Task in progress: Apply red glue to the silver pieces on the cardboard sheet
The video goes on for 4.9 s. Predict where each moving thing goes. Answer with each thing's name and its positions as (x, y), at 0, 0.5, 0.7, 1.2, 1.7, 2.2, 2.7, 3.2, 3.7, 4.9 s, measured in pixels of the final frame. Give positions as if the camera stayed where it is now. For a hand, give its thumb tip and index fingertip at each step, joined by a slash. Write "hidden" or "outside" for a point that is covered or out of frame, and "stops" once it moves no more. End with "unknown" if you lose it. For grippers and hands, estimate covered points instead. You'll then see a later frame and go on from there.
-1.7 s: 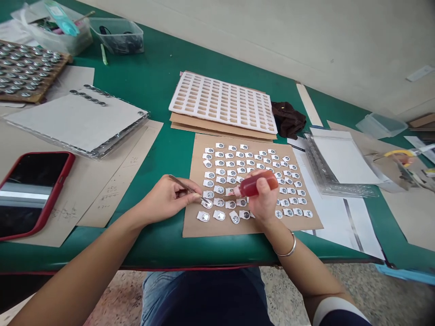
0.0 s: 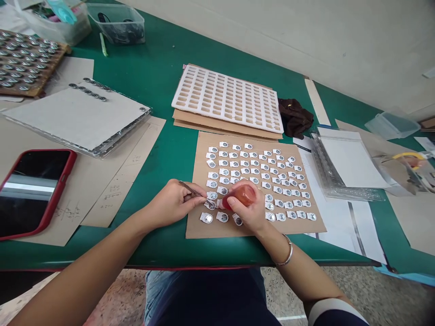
red glue squeeze bottle: (238, 197) (238, 199) (238, 199) (262, 191) (315, 186) (327, 192) (323, 189) (319, 186) (316, 183) (330, 185)
metal tweezers: (194, 192) (194, 192) (194, 192) (192, 192) (184, 193) (195, 197) (166, 213) (156, 225) (189, 214) (201, 212)
left hand: (193, 201)/(193, 204) (192, 201)/(193, 205) (192, 202)/(193, 204) (193, 203)/(193, 206) (185, 196)/(185, 197) (193, 200)/(189, 203) (169, 213)/(172, 209) (162, 221)/(171, 213) (194, 215)/(200, 210) (204, 213)/(207, 214)
right hand: (214, 201)/(220, 193) (214, 203)/(219, 195) (214, 203)/(219, 196) (248, 189)/(242, 185) (328, 176)/(306, 176) (341, 182)/(317, 181) unknown

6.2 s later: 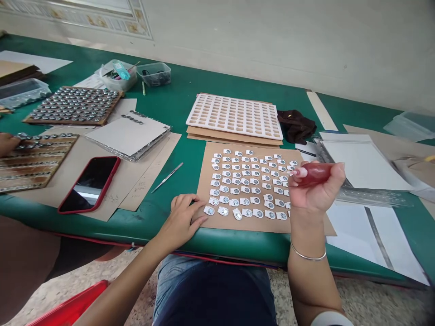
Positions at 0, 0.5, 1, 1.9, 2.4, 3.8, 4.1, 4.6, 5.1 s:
red glue squeeze bottle: (314, 174) (312, 173) (310, 174) (305, 172) (296, 169) (237, 161) (241, 161) (252, 160) (239, 158)
metal tweezers: (167, 177) (167, 177) (167, 177) (167, 177) (170, 174) (182, 180) (183, 181) (183, 182) (190, 204)
silver piece on white tab: (209, 210) (204, 209) (200, 208) (207, 215) stops
left hand: (192, 218)/(194, 206) (190, 214)/(188, 211) (183, 216)/(181, 215) (189, 221)/(193, 216) (151, 181)/(150, 184) (183, 186)/(187, 184) (184, 186)/(188, 185) (187, 186)/(191, 186) (191, 201)/(197, 196)
right hand: (333, 167)/(303, 169) (330, 166)/(301, 169) (327, 168)/(300, 170) (317, 164)/(290, 167) (307, 161)/(283, 166) (236, 152)/(227, 161) (239, 152)/(230, 161) (253, 150)/(241, 157) (230, 151)/(227, 155)

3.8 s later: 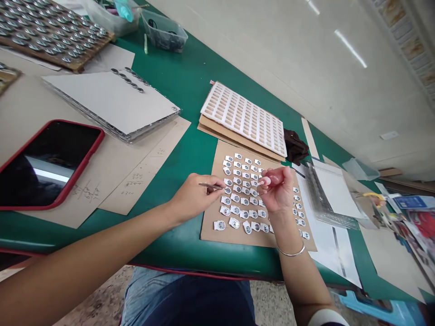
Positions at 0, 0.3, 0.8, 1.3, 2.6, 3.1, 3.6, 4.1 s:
red glue squeeze bottle: (273, 178) (277, 179) (287, 180) (283, 178) (254, 187) stops
metal tweezers: (212, 187) (213, 188) (215, 189) (227, 218) (231, 230) stops
left hand: (211, 193)/(214, 191) (213, 193)/(215, 193) (214, 194)/(218, 195) (217, 213)/(227, 208) (217, 220)/(222, 215) stops
right hand: (275, 169)/(259, 174) (277, 170)/(261, 175) (290, 171)/(273, 174) (278, 168)/(265, 170) (228, 189)/(235, 185) stops

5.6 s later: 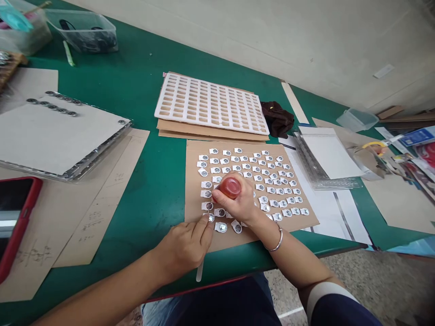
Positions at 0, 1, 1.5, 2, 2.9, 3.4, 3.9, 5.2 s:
red glue squeeze bottle: (228, 188) (229, 196) (235, 195) (248, 200) (240, 201) (240, 202) (239, 206) (238, 208)
metal tweezers: (204, 250) (204, 249) (203, 248) (194, 238) (195, 238) (195, 237) (195, 238) (192, 230)
left hand: (193, 235)/(200, 228) (194, 235)/(201, 228) (193, 235)/(201, 229) (188, 227)/(197, 224) stops
right hand: (199, 195)/(208, 187) (199, 204)/(209, 194) (204, 201)/(213, 192) (223, 204)/(230, 191) (212, 205)/(219, 195) (212, 206)/(219, 196) (209, 210)/(218, 201) (207, 214)/(215, 203)

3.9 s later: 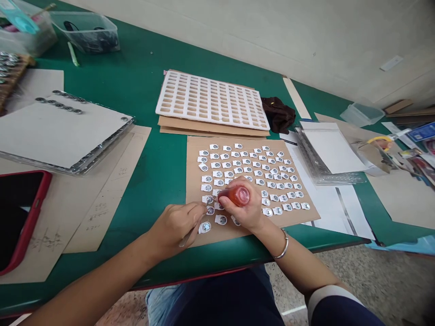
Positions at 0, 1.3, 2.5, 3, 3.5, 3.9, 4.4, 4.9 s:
red glue squeeze bottle: (237, 197) (235, 199) (259, 175) (261, 150) (229, 165) (219, 168) (217, 172) (216, 172)
metal tweezers: (194, 227) (191, 220) (186, 214) (186, 198) (199, 206) (202, 221) stops
left hand: (187, 219)/(197, 216) (188, 217)/(195, 214) (187, 213)/(192, 211) (186, 194)/(190, 189) (190, 206)/(194, 202) (191, 209)/(197, 204) (191, 208)/(196, 205) (191, 208)/(195, 207)
right hand: (207, 200)/(216, 192) (205, 204)/(213, 194) (248, 167)/(239, 170) (255, 136)/(242, 142) (202, 165)/(209, 165) (189, 176)/(199, 172) (188, 179)/(198, 174) (185, 180)/(195, 174)

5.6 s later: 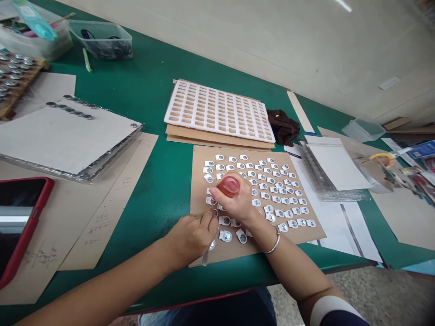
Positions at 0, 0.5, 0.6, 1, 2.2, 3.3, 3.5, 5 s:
red glue squeeze bottle: (228, 187) (230, 186) (230, 185) (231, 188) (252, 199) (244, 200) (242, 203) (243, 204)
metal tweezers: (209, 237) (209, 236) (209, 235) (209, 235) (202, 233) (201, 234) (201, 233) (199, 226)
right hand: (197, 192)/(208, 188) (200, 189)/(210, 185) (201, 189)/(211, 186) (202, 191)/(211, 186) (223, 201)/(230, 190) (215, 201)/(222, 194) (214, 204)/(221, 196) (213, 204)/(221, 198)

